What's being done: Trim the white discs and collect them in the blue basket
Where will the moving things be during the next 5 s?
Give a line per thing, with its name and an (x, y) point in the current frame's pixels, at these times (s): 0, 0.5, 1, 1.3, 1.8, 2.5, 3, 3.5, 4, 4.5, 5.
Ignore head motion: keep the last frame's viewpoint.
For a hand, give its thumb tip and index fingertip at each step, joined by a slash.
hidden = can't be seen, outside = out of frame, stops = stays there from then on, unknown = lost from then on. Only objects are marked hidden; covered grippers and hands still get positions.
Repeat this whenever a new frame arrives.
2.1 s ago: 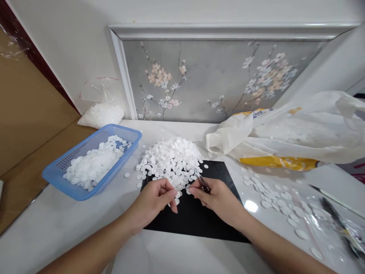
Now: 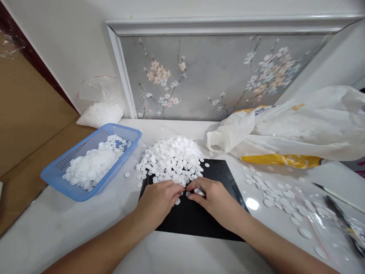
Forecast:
small dark metal thread snips: (199, 189) (203, 183) (170, 216) (196, 196) (209, 199) (192, 199) (192, 203) (196, 196) (196, 193) (191, 197) (196, 192)
handful of white discs: hidden (166, 204) (169, 225) (166, 215) (169, 204) (166, 200) (167, 201) (148, 185) hidden hidden hidden
white disc: (188, 194) (188, 189) (178, 193) (171, 196) (190, 207) (185, 200) (186, 203) hidden hidden hidden hidden
left hand: (180, 193)/(188, 196) (178, 189)/(172, 197) (177, 195)/(170, 213) (174, 185)/(178, 208) (192, 201)/(192, 208) (188, 198)/(187, 200) (190, 200)/(189, 205) (153, 162)/(148, 182) (168, 198)/(170, 203) (172, 193)/(172, 199) (180, 194)/(172, 208)
right hand: (191, 194)/(188, 193) (187, 189)/(191, 194) (177, 220)/(165, 223) (176, 196)/(177, 203) (189, 200)/(197, 212) (199, 204)/(188, 189) (198, 206)/(187, 192) (193, 196)/(192, 204) (188, 199)/(189, 203) (184, 204)/(185, 207) (182, 198)/(185, 205)

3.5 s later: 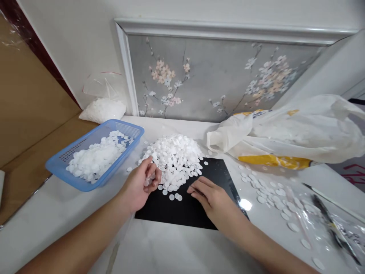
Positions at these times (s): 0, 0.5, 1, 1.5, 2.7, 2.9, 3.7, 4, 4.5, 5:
small dark metal thread snips: (195, 190) (195, 188) (191, 191) (197, 186) (198, 182) (198, 184) (191, 201) (194, 197) (184, 195) (194, 185)
handful of white discs: (151, 177) hidden hidden hidden hidden hidden (170, 215) (169, 205) hidden hidden
left hand: (157, 157)/(151, 174) (169, 191)/(171, 196) (173, 186)/(173, 192) (182, 186)/(174, 199) (176, 173)/(175, 191) (179, 175)/(179, 194) (173, 176)/(191, 216) (176, 175)/(178, 200) (166, 167)/(167, 177) (170, 181)/(172, 190)
right hand: (193, 190)/(192, 198) (188, 193)/(189, 196) (183, 197)/(185, 200) (183, 191)/(186, 197) (185, 190)/(192, 197) (183, 191)/(191, 198) (179, 202)/(181, 210) (181, 192)/(177, 200) (178, 192)/(176, 199) (184, 185)/(184, 192)

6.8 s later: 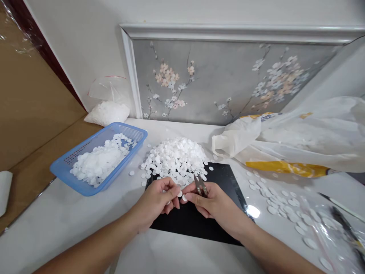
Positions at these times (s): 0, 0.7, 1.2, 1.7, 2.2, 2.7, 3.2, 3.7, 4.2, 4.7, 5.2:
small dark metal thread snips: (201, 187) (200, 220) (194, 214) (188, 208) (183, 203) (213, 196) (210, 192) (211, 188) (201, 188) (202, 191) (206, 201)
handful of white discs: (160, 192) (154, 182) hidden hidden hidden hidden hidden hidden hidden hidden hidden
white disc: hidden (174, 204) (174, 204) (174, 204) (174, 204) (174, 204) (187, 207) hidden hidden hidden hidden
left hand: (183, 187)/(176, 196) (162, 173)/(160, 174) (119, 140)/(108, 157) (136, 160)/(138, 164) (164, 199)/(167, 205) (168, 188)/(171, 193) (195, 205)/(184, 204) outside (177, 187)/(178, 190) (181, 200)/(183, 203) (179, 200)/(186, 199)
right hand: (184, 194)/(184, 196) (200, 214)/(181, 200) (185, 262)/(165, 236) outside (180, 209)/(179, 211) (202, 198)/(199, 200) (200, 197)/(201, 199) (195, 190)/(195, 195) (190, 189)/(189, 192) (195, 192)/(189, 194) (198, 201)/(194, 206)

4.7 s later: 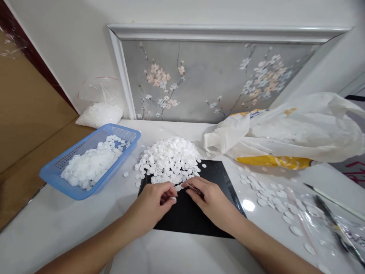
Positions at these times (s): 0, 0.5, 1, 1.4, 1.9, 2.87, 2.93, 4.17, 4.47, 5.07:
small dark metal thread snips: (194, 190) (199, 199) (195, 192) (195, 189) (195, 192) (195, 196) (195, 192) (165, 231) (211, 196) (186, 196)
white disc: hidden (185, 200) (183, 199) (180, 199) (179, 200) (179, 203) (179, 200) (177, 202) (177, 203) (179, 197)
left hand: (174, 200)/(177, 202) (172, 199)/(180, 199) (178, 196)/(177, 189) (184, 200)/(181, 191) (183, 198)/(180, 190) (184, 202)/(183, 195) (183, 200)/(183, 193) unknown
right hand: (188, 191)/(182, 193) (191, 200)/(188, 205) (188, 199)/(191, 203) (182, 196)/(186, 197) (181, 200)/(186, 198) (183, 200)/(184, 202) (182, 197)/(184, 198) (167, 223)/(157, 224) (195, 192)/(187, 198) (193, 201)/(183, 184)

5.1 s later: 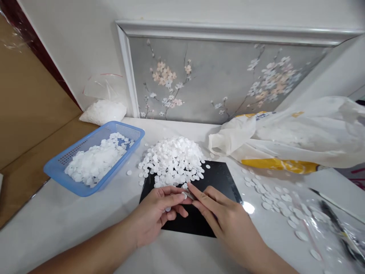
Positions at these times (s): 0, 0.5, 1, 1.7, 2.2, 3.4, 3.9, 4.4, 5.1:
small dark metal thread snips: (191, 196) (190, 197) (190, 199) (191, 191) (192, 187) (206, 186) (203, 193) (204, 187) (186, 184)
small bunch of white discs: hidden hidden hidden hidden (159, 194) hidden hidden (166, 203) hidden
left hand: (187, 195)/(189, 196) (188, 196)/(189, 199) (188, 197)/(187, 200) (185, 195)/(184, 197) (171, 181)/(175, 186) (181, 186)/(176, 196) (183, 188)/(176, 198) (181, 196)/(172, 197) (170, 175)/(164, 198)
right hand: (199, 201)/(188, 184) (198, 204)/(186, 188) (198, 205)/(185, 191) (218, 183)/(210, 170) (191, 186)/(184, 187) (193, 188)/(191, 191) (185, 192)/(184, 200) (185, 190)/(188, 197) (180, 183)/(179, 186)

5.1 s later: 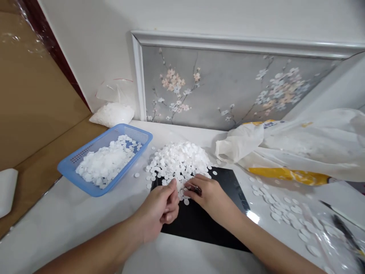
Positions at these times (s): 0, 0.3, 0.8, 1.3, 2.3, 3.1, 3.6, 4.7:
small dark metal thread snips: (194, 189) (212, 207) (216, 209) (217, 210) (218, 198) (211, 199) (217, 195) (215, 196)
white disc: hidden hidden hidden (191, 219) (191, 219) (191, 219) (191, 219) (200, 205)
left hand: (181, 179)/(174, 201) (195, 194)/(195, 209) (200, 200)/(203, 212) (199, 203)/(199, 206) (197, 200)/(193, 207) (193, 192)/(193, 208) (191, 192)/(189, 194) (189, 197)/(198, 198)
right hand: (188, 187)/(187, 190) (196, 200)/(195, 203) (200, 203)/(196, 207) (200, 205)/(195, 208) (199, 199)/(203, 208) (196, 202)/(198, 204) (202, 200)/(205, 204) (202, 204)/(206, 207)

